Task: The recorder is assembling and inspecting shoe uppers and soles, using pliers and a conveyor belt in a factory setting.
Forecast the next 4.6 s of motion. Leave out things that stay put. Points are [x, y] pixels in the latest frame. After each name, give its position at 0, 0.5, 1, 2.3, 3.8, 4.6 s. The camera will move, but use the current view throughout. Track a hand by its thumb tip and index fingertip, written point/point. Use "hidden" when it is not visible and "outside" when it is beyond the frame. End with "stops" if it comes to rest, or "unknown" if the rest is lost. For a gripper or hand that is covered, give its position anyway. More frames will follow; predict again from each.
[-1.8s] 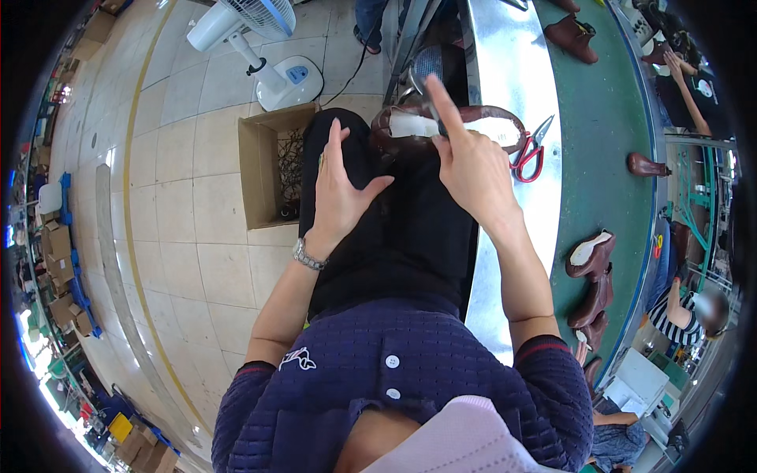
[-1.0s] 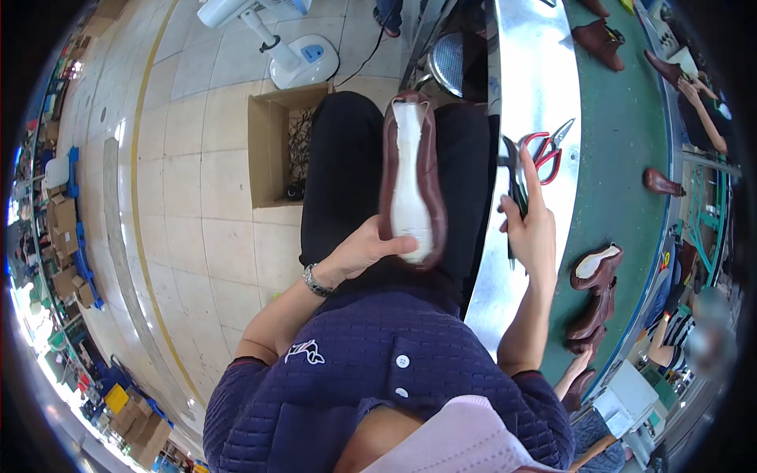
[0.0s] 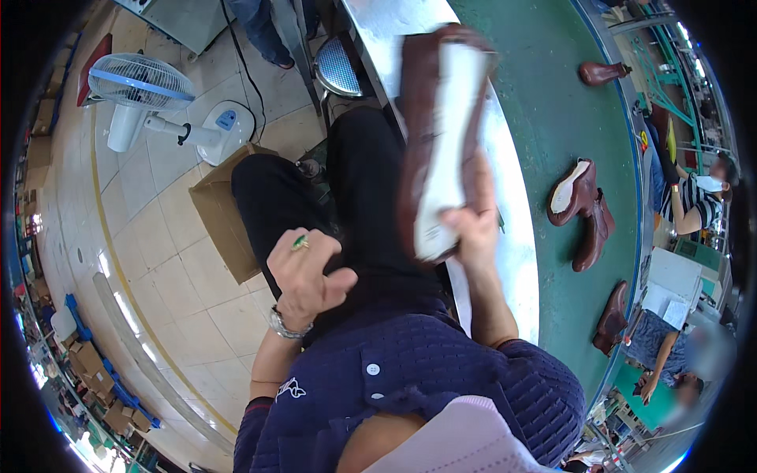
brown leather boot with white insole: [444, 144] [563, 131] [570, 146] stops
brown leather boot with white insole: outside outside outside [328, 231] [311, 243] [309, 231]
left hand: [357, 265]/[333, 249] [285, 226]/[270, 205] [296, 214]/[279, 191] [371, 258]/[330, 184] [359, 200]/[354, 179] [359, 288]/[327, 189]
right hand: [433, 213]/[471, 145] [541, 125]/[548, 121] outside [342, 145]/[350, 156] [351, 236]/[334, 167] [363, 224]/[357, 151]

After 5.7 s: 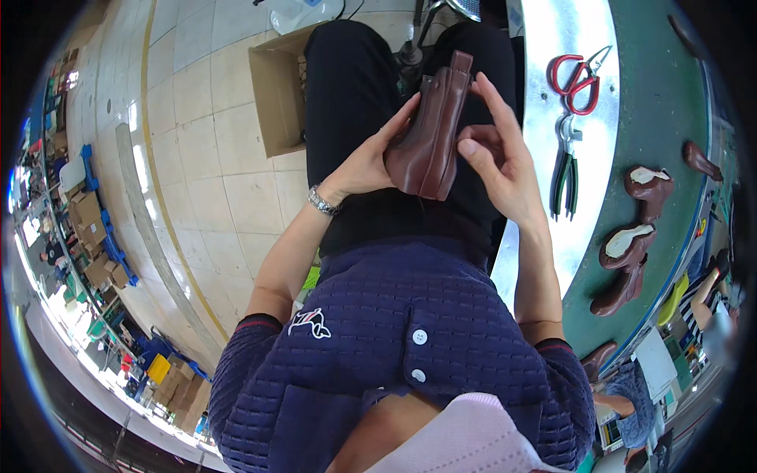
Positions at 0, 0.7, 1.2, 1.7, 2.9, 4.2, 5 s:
brown leather boot with white insole: [432, 132] [386, 111] [432, 113] [440, 112] [426, 107] [400, 100] [400, 100]
green-handled lasting pliers: [565, 163] [546, 179] [484, 78] [501, 76] [484, 43] [574, 173] [568, 165]
red-handled scissors: [577, 80] [577, 80] [577, 80] [577, 80] [577, 80] [577, 80] [553, 131]
black zip tie: hidden [375, 63] [429, 61] [438, 67] [430, 65] [402, 43] [402, 43]
left hand: [422, 194]/[414, 97] [385, 76]/[390, 77] [440, 80]/[407, 56] [449, 86]/[407, 58] [427, 32]/[430, 18] unknown
right hand: [461, 148]/[480, 83] [542, 180]/[550, 157] [506, 101]/[492, 53] [495, 90]/[497, 47] [506, 83]/[471, 19] [565, 188]/[596, 168] [557, 148]/[538, 130]

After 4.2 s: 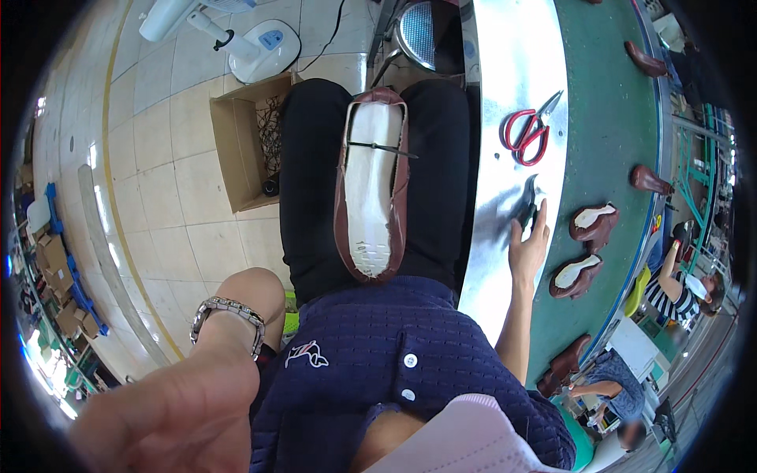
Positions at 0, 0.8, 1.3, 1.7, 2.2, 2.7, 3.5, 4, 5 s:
brown leather boot with white insole: [373, 184] [373, 184] [394, 174] [391, 181] [374, 188] [374, 188] [386, 164] [400, 165] [406, 167]
green-handled lasting pliers: [526, 207] [521, 212] [514, 219] [514, 219] [514, 219] [514, 219] [527, 221] [333, 249] [147, 275]
red-handled scissors: [530, 130] [506, 192] [441, 247] [431, 241] [524, 192] [530, 118] stops
black zip tie: [381, 148] [381, 148] [381, 148] [381, 148] [381, 148] [356, 146] hidden hidden hidden
right hand: [519, 221]/[548, 200] [510, 201]/[492, 182] [515, 236]/[432, 256] [465, 214]/[438, 254] [523, 177]/[509, 186] [522, 131]/[541, 121] [539, 193]/[534, 182] [456, 209]/[431, 151] [464, 190]/[425, 121]

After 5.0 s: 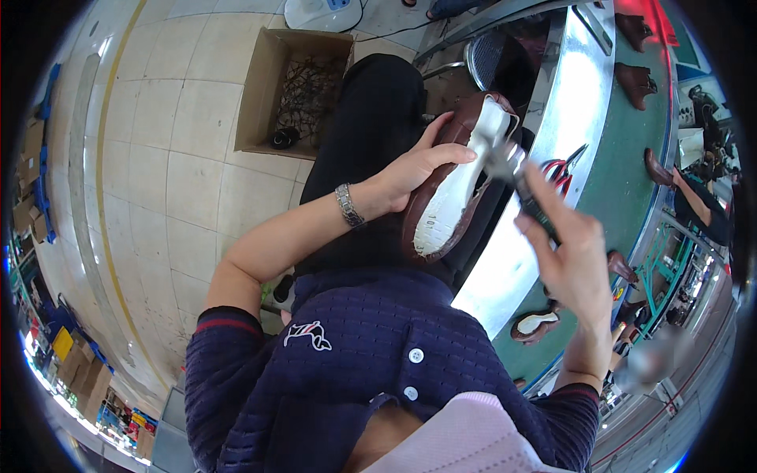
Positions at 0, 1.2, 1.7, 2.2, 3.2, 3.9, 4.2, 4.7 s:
brown leather boot with white insole: [457, 177] [449, 173] [454, 171] [447, 161] [502, 144] [503, 153] stops
green-handled lasting pliers: [520, 183] [477, 182] [485, 213] [452, 246] [578, 232] [581, 232] [579, 229] [608, 192]
left hand: [471, 152]/[458, 123] [452, 164]/[450, 128] [451, 194]/[430, 132] [427, 231]/[428, 218] [540, 140]/[525, 126] [487, 172]/[525, 139] [483, 174]/[521, 143] [489, 175]/[521, 143]
right hand: [522, 219]/[530, 155] [488, 196]/[475, 140] [470, 208]/[469, 155] [461, 250]/[422, 213] [523, 216]/[538, 188] [520, 210]/[541, 177] [519, 215]/[540, 184] [546, 194]/[568, 157]

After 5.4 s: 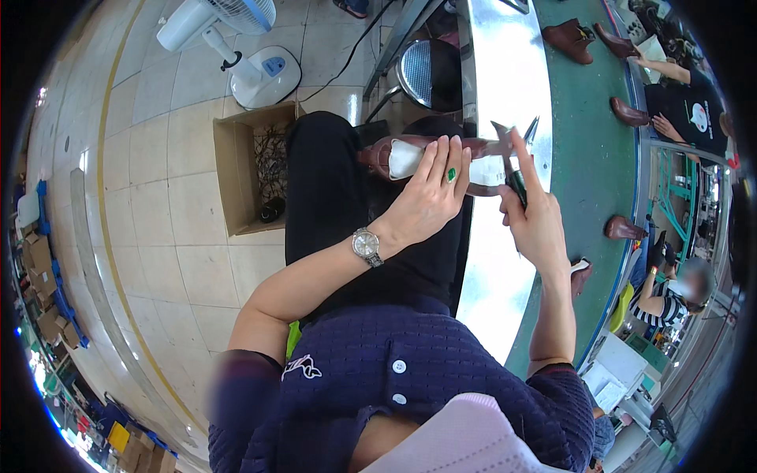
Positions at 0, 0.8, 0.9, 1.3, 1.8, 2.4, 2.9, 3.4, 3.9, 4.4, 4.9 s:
brown leather boot with white insole: [440, 163] [451, 164] [446, 163] [444, 160] [446, 154] [446, 153] [443, 152] [440, 167] [388, 213] [386, 202] [404, 193]
green-handled lasting pliers: [512, 171] [484, 169] [484, 168] [490, 168] [466, 163] [459, 155] [445, 152] [504, 141] [408, 187] [399, 139] [465, 174]
left hand: [453, 186]/[464, 151] [459, 187]/[465, 171] [457, 186]/[464, 172] [433, 166]/[439, 132] [426, 177]/[430, 141] [422, 184]/[410, 112] [422, 184]/[402, 104] [413, 191]/[388, 99] [397, 250]/[373, 178] [399, 238]/[376, 168] [407, 212]/[390, 160]
right hand: [505, 196]/[517, 135] [490, 191]/[499, 136] [491, 192]/[499, 135] [488, 191]/[498, 133] [469, 183]/[480, 125] [454, 180]/[463, 119] [447, 176]/[448, 113] [501, 165]/[508, 107] [430, 205]/[403, 157] [416, 166]/[387, 113] [453, 173]/[464, 150]

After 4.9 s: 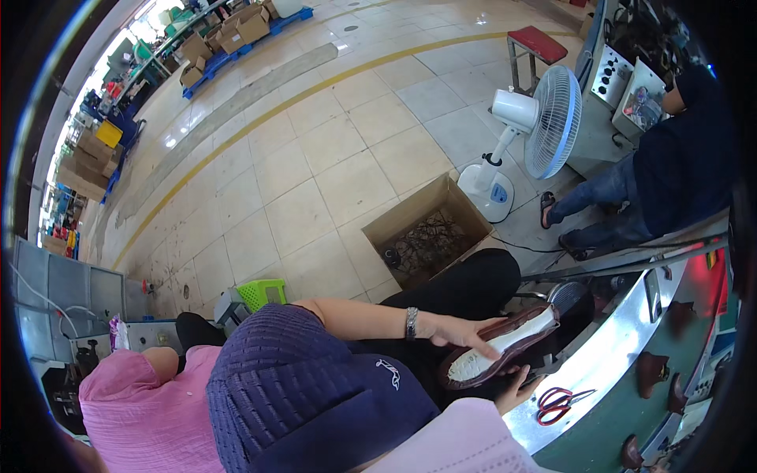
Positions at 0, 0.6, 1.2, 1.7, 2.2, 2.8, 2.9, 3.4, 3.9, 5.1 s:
brown leather boot with white insole: [502, 346] [501, 347] [475, 370] [481, 346] [480, 349] [469, 362] [461, 368] [463, 366] [465, 365] [474, 352]
green-handled lasting pliers: [529, 378] [515, 374] [497, 384] [486, 388] [468, 391] [460, 407] [456, 399] [456, 395] [467, 396] [495, 433]
left hand: [498, 355]/[511, 323] [485, 370]/[524, 314] [478, 386]/[532, 341] [516, 351]/[514, 337] [510, 349]/[504, 338] [497, 361]/[499, 346] [489, 367]/[492, 352] [487, 372]/[484, 356] [494, 366]/[489, 351] [514, 344]/[503, 346]
right hand: [526, 370]/[542, 365] [517, 370]/[525, 359] [506, 393]/[492, 369] [470, 385]/[487, 373] [477, 378]/[469, 378] [463, 387]/[458, 393] [454, 389]/[451, 396] [449, 387]/[448, 395] [455, 388]/[472, 394] [493, 433]/[510, 423]

